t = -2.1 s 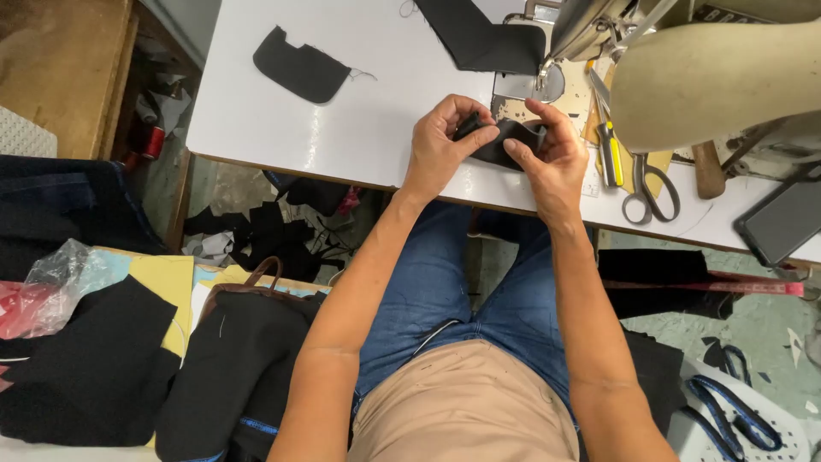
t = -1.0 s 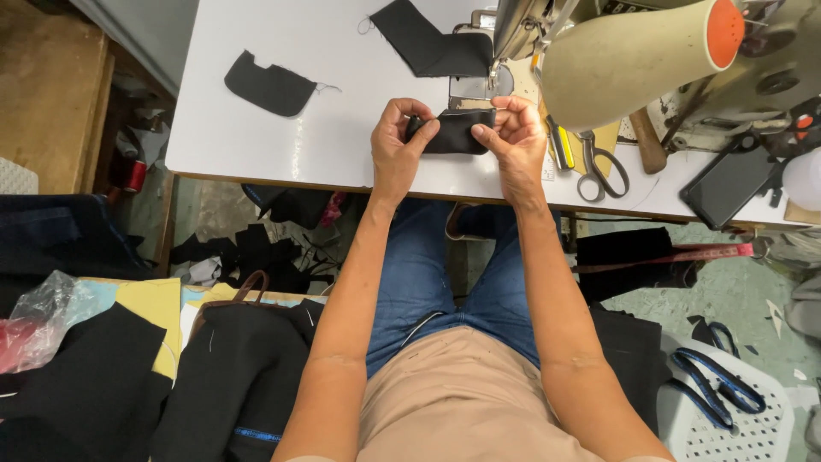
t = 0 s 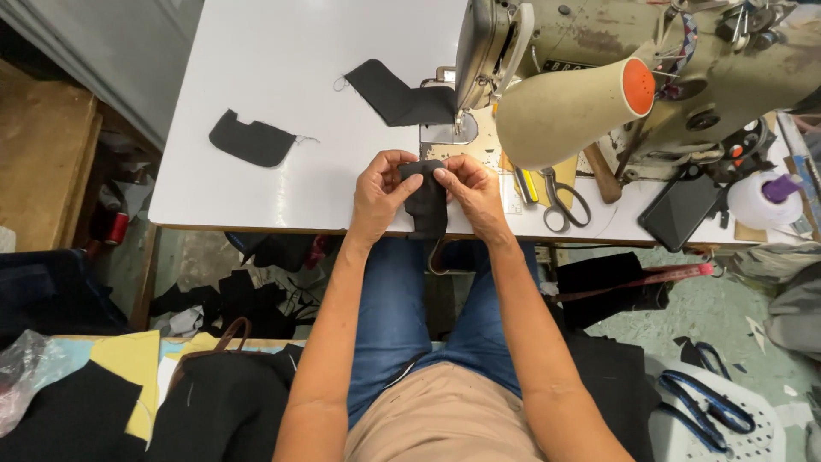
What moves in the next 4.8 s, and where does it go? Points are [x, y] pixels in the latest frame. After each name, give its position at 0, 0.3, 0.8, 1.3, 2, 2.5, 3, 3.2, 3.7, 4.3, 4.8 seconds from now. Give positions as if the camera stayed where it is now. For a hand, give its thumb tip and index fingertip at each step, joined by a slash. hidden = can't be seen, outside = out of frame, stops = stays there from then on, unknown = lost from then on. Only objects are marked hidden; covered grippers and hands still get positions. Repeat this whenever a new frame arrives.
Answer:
black fabric pocket flap: [426, 196] [430, 207] [418, 208] [414, 206] [423, 219] [426, 227] [430, 220] [428, 228] stops
left hand: [421, 176]/[415, 161] [438, 171]/[433, 163] [431, 178]/[425, 166] [423, 174]/[415, 171] [429, 191]/[428, 190] [432, 194]/[422, 199] [437, 197]/[433, 180] [439, 204]/[435, 177] [441, 202]/[437, 185] [440, 207]/[436, 188] [440, 195]/[437, 193]
right hand: [435, 170]/[437, 168] [429, 174]/[428, 175] [428, 183]/[437, 177] [425, 177]/[432, 174] [428, 198]/[441, 179] [426, 206]/[434, 199] [439, 199]/[450, 194] [439, 197]/[446, 192] [441, 194]/[446, 191] [440, 201]/[452, 201] [436, 193]/[448, 190]

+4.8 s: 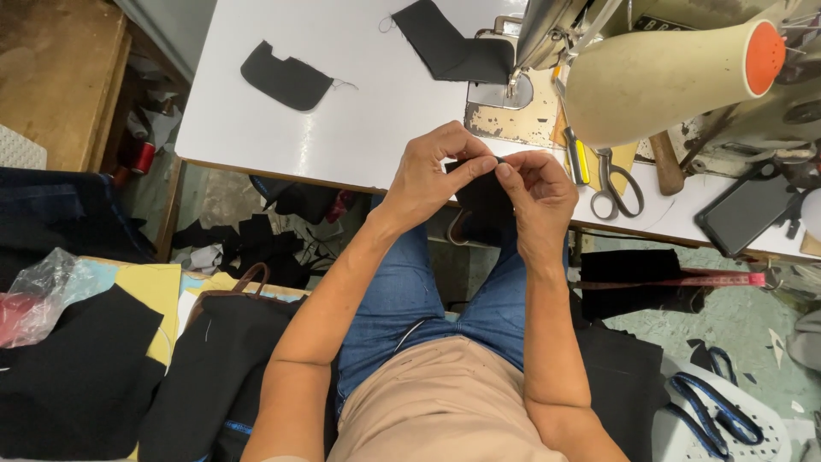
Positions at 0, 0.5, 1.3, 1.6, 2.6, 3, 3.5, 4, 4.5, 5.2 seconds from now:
black fabric pocket flap: [482, 201] [483, 204] [489, 206] [487, 210] [482, 221] [488, 218] [481, 216] [479, 215] [430, 162] [436, 154]
left hand: [497, 163]/[495, 161] [496, 166]/[493, 166] [497, 179]/[499, 157] [495, 178]/[501, 159] [485, 185]/[477, 191] [491, 192]/[490, 178] [481, 193]/[474, 184] [479, 185]/[472, 180] [469, 140]/[460, 147] [474, 140]/[467, 144]
right hand: [492, 160]/[505, 159] [493, 164]/[507, 163] [506, 166]/[513, 165] [497, 168]/[504, 170] [487, 179]/[493, 185] [500, 180]/[508, 183] [486, 175]/[493, 180] [488, 170]/[494, 175] [473, 170]/[484, 195] [492, 182]/[475, 167]

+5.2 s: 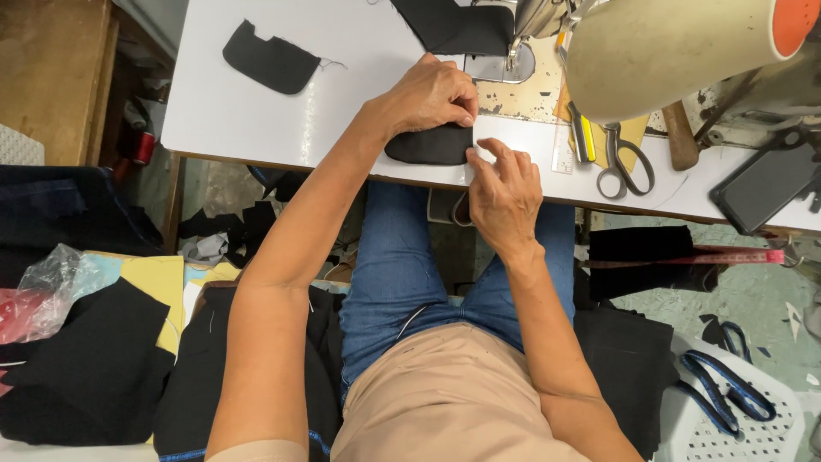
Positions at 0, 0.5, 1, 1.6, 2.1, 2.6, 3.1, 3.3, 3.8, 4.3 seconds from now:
black fabric pocket flap: [431, 140] [449, 125] [442, 122] [444, 114] [463, 82] [467, 72] [469, 65] [469, 65] stops
left hand: [471, 123]/[464, 128] [485, 98]/[481, 110] [471, 95]/[489, 93] [465, 122]/[480, 124] [488, 93]/[501, 91] [491, 87]/[509, 81] [495, 79]/[510, 67] [495, 79]/[510, 67] [496, 76]/[510, 61] [497, 74]/[511, 60]
right hand: [490, 168]/[471, 154] [488, 170]/[478, 149] [486, 167]/[481, 151] [479, 155]/[482, 147] [483, 122]/[503, 103] [514, 100]/[511, 76] [521, 77]/[512, 50] [522, 86]/[514, 66] [520, 93]/[504, 81] [521, 88]/[505, 79]

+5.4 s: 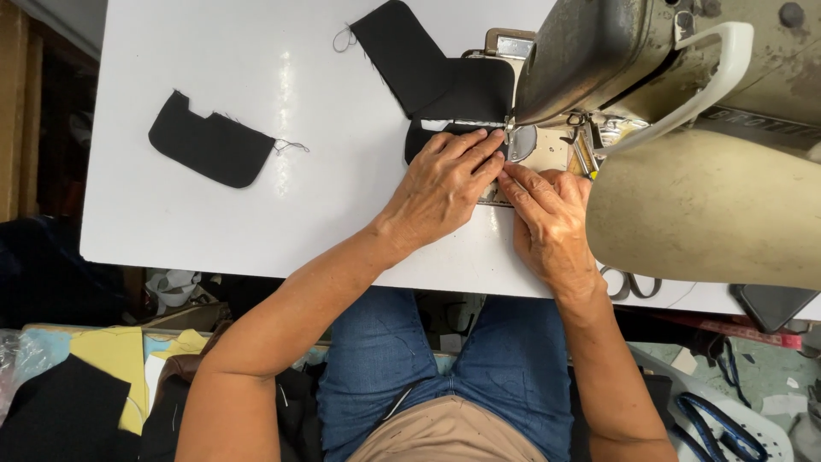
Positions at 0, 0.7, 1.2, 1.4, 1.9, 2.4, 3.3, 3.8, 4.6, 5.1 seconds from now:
left hand: [490, 171]/[502, 159] [485, 161]/[490, 162] [485, 164]/[482, 163] [493, 164]/[485, 162] [496, 155]/[478, 163] [493, 149]/[470, 161] [459, 159]/[458, 176] [459, 164]/[454, 173] [458, 161]/[483, 174] [459, 172]/[485, 172]
right hand: [515, 191]/[498, 178] [526, 176]/[504, 172] [490, 174]/[499, 165] [498, 162]/[497, 163] [500, 159]/[502, 162] [500, 161]/[503, 164] [512, 178]/[492, 181] [510, 176]/[491, 181] [508, 190]/[492, 179] [510, 193]/[493, 178]

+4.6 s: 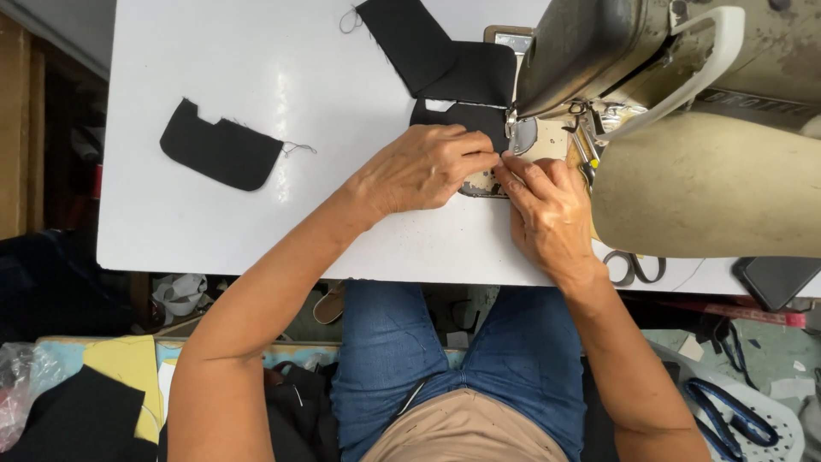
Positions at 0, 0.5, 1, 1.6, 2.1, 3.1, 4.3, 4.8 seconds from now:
black fabric pocket flap: [460, 128] [460, 127] [462, 125] [461, 119] [461, 111] [460, 110] [459, 120] [458, 119]
left hand: [463, 154]/[487, 166] [464, 165]/[489, 164] [464, 165]/[496, 158] [468, 162]/[495, 151] [474, 161]/[496, 146] [479, 162]/[499, 139] stops

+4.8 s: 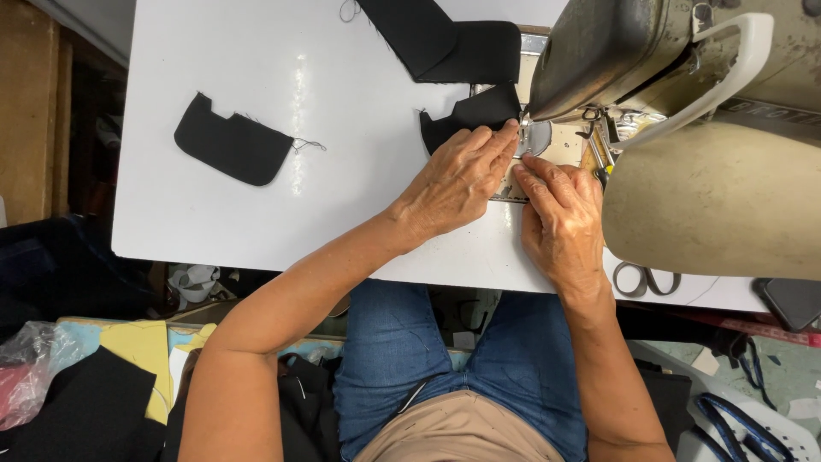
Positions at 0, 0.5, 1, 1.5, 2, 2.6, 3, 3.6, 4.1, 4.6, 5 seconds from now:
black fabric pocket flap: [471, 119] [471, 119] [471, 119] [471, 126] [468, 134] [480, 127] [488, 122] [491, 125] stops
left hand: [490, 162]/[518, 138] [490, 159]/[517, 137] [488, 160]/[515, 137] [496, 166]/[517, 140] [489, 172]/[496, 164] [494, 155]/[497, 144] [494, 134]/[486, 148] [489, 131]/[492, 142] [500, 159]/[503, 158] [492, 170]/[508, 162] [494, 173]/[504, 166]
right hand: [539, 191]/[516, 172] [539, 191]/[517, 172] [537, 190]/[517, 172] [541, 183]/[525, 164] [521, 168]/[501, 155] [513, 144]/[508, 142] [516, 145]/[511, 143] [515, 143]/[513, 150] [518, 175]/[507, 164] stops

